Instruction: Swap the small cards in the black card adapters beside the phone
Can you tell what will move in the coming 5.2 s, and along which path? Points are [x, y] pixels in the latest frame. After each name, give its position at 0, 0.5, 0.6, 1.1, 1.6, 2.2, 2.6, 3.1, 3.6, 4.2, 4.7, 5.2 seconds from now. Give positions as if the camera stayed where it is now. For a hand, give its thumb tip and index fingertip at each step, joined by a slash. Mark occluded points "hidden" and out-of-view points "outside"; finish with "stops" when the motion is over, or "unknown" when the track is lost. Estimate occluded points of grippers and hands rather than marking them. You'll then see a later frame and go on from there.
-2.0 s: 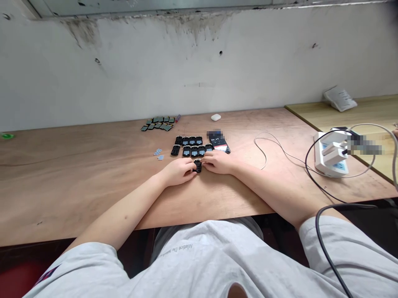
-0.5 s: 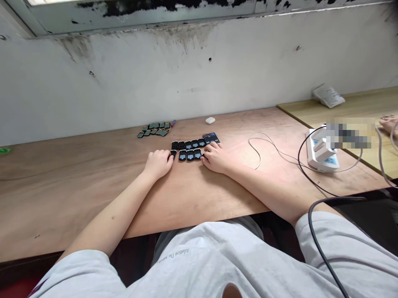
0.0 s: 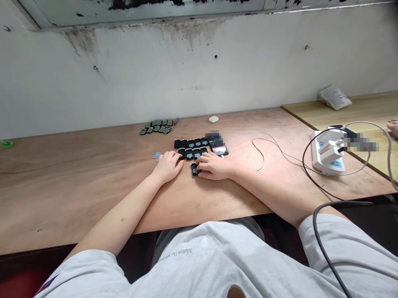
black card adapter: [195, 170] [191, 170] [193, 170] [167, 150] [163, 152] [164, 151] [175, 152] [178, 155] stops
left hand: [184, 161]/[183, 158] [195, 175]/[194, 168] [198, 176]/[194, 170] [163, 147]/[165, 148] [165, 152]/[163, 148] [166, 151]/[166, 148] [173, 155]/[177, 147] [181, 159]/[180, 157] [180, 159]/[181, 153] [177, 156]/[177, 153] [174, 156]/[175, 153] [174, 156]/[176, 154]
right hand: [199, 175]/[197, 172] [199, 174]/[193, 170] [200, 170]/[194, 170] [203, 166]/[200, 168] [203, 166]/[200, 167] [203, 165]/[200, 167] [203, 165]/[200, 168] [202, 156]/[201, 153] [198, 158]/[199, 146] [201, 159]/[205, 157] [202, 158]/[206, 156] [201, 162]/[208, 165]

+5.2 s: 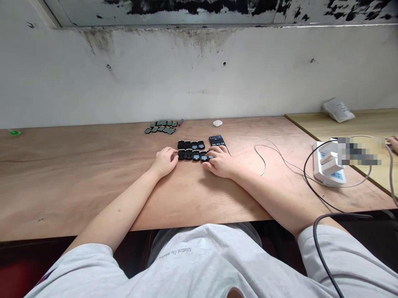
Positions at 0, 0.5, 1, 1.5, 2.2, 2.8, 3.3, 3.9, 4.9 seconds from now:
black card adapter: hidden [200, 174] [196, 173] [201, 167] [163, 153] [168, 145] [176, 143] [180, 145] [179, 145]
black card adapter: [211, 156] [211, 156] [211, 156] [211, 156] [211, 156] [211, 156] [210, 154] [209, 154] [200, 168]
left hand: [177, 156]/[178, 154] [179, 158]/[183, 155] [196, 180]/[200, 171] [193, 172]/[200, 168] [158, 152]/[161, 151] [165, 148]/[168, 147] [179, 145]/[177, 146] [179, 155]/[181, 150] [197, 173]/[201, 172]
right hand: [203, 164]/[210, 168] [200, 181]/[199, 175] [201, 177]/[198, 174] [198, 172]/[198, 168] [206, 165]/[201, 163] [208, 164]/[202, 165] [210, 155]/[209, 152] [206, 159]/[209, 161] [205, 171]/[200, 171]

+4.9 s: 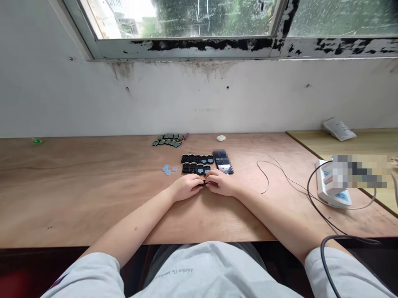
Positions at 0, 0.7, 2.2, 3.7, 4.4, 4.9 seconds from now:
black card adapter: [210, 159] [210, 159] [211, 161] [199, 172] [174, 158] [179, 157]
black card adapter: [204, 182] [172, 161] [187, 169] stops
left hand: [201, 187]/[205, 186] [170, 162]/[170, 162] [174, 166]/[177, 162] [193, 173]/[197, 170] [172, 160]/[175, 158] [177, 161]/[180, 159]
right hand: [209, 185]/[205, 185] [211, 180]/[206, 178] [207, 175]/[207, 167] [208, 181]/[203, 172] [210, 180]/[206, 179] [211, 180]/[207, 180]

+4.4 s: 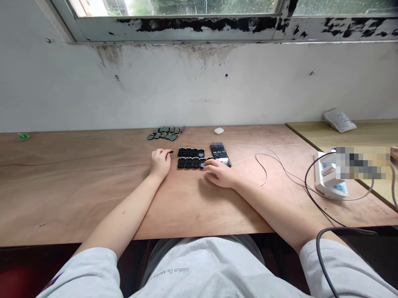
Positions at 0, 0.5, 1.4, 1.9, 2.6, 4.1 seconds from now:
black card adapter: [169, 152] [176, 150] [181, 152] stops
black card adapter: [210, 161] [210, 161] [211, 164] [197, 183] [181, 161] [180, 163]
left hand: [168, 154]/[171, 152] [174, 155]/[176, 153] [172, 161]/[178, 153] [199, 190]/[202, 181] [179, 163]/[180, 158] [173, 163]/[176, 162]
right hand: [208, 174]/[203, 172] [208, 174]/[204, 174] [207, 169]/[211, 168] [204, 185]/[201, 184] [206, 175]/[200, 166] [204, 168]/[205, 161]

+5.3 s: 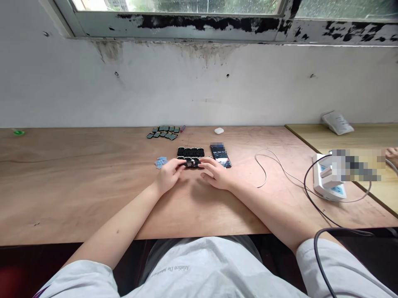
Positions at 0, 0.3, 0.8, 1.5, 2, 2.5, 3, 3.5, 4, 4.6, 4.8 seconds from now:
black card adapter: [192, 163] [164, 155] [174, 149] [182, 152] stops
black card adapter: hidden hidden hidden [210, 162] [201, 180] [200, 176] [167, 153] [167, 156] [175, 162] [180, 164] [180, 164]
left hand: [183, 167]/[186, 162] [160, 155]/[161, 155] [175, 153]/[176, 154] [179, 157]/[182, 151] [179, 170]/[183, 164] [196, 181]/[201, 179] [162, 153]/[164, 151] [165, 155]/[168, 153] [175, 162]/[178, 161] [179, 165]/[183, 165] [181, 167]/[185, 166]
right hand: [203, 175]/[198, 168] [206, 173]/[202, 173] [208, 172]/[204, 173] [208, 168]/[210, 166] [202, 185]/[202, 183] [203, 178]/[201, 179] [208, 171]/[205, 172] [208, 172]/[206, 175] stops

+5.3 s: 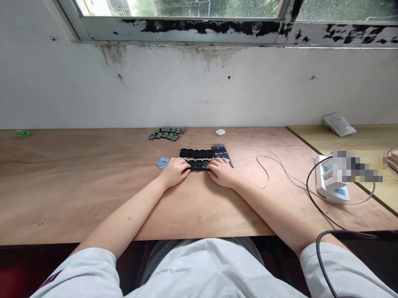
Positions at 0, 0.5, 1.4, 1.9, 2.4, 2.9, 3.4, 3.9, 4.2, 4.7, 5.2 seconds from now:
pile of small blue memory cards: [162, 163] [168, 162] [166, 163] [167, 163] [170, 158] [173, 156] [169, 153] [168, 160] [170, 158] stops
left hand: [189, 170]/[191, 169] [174, 159]/[174, 156] [164, 156]/[164, 156] [166, 157]/[165, 154] [173, 158]/[174, 155] [176, 155]/[177, 154] [174, 153]/[175, 154] [171, 149]/[172, 152] [172, 153]/[173, 153] [173, 155]/[170, 152] [172, 156]/[170, 152]
right hand: [209, 172]/[206, 171] [212, 166]/[209, 165] [238, 154]/[236, 154] stops

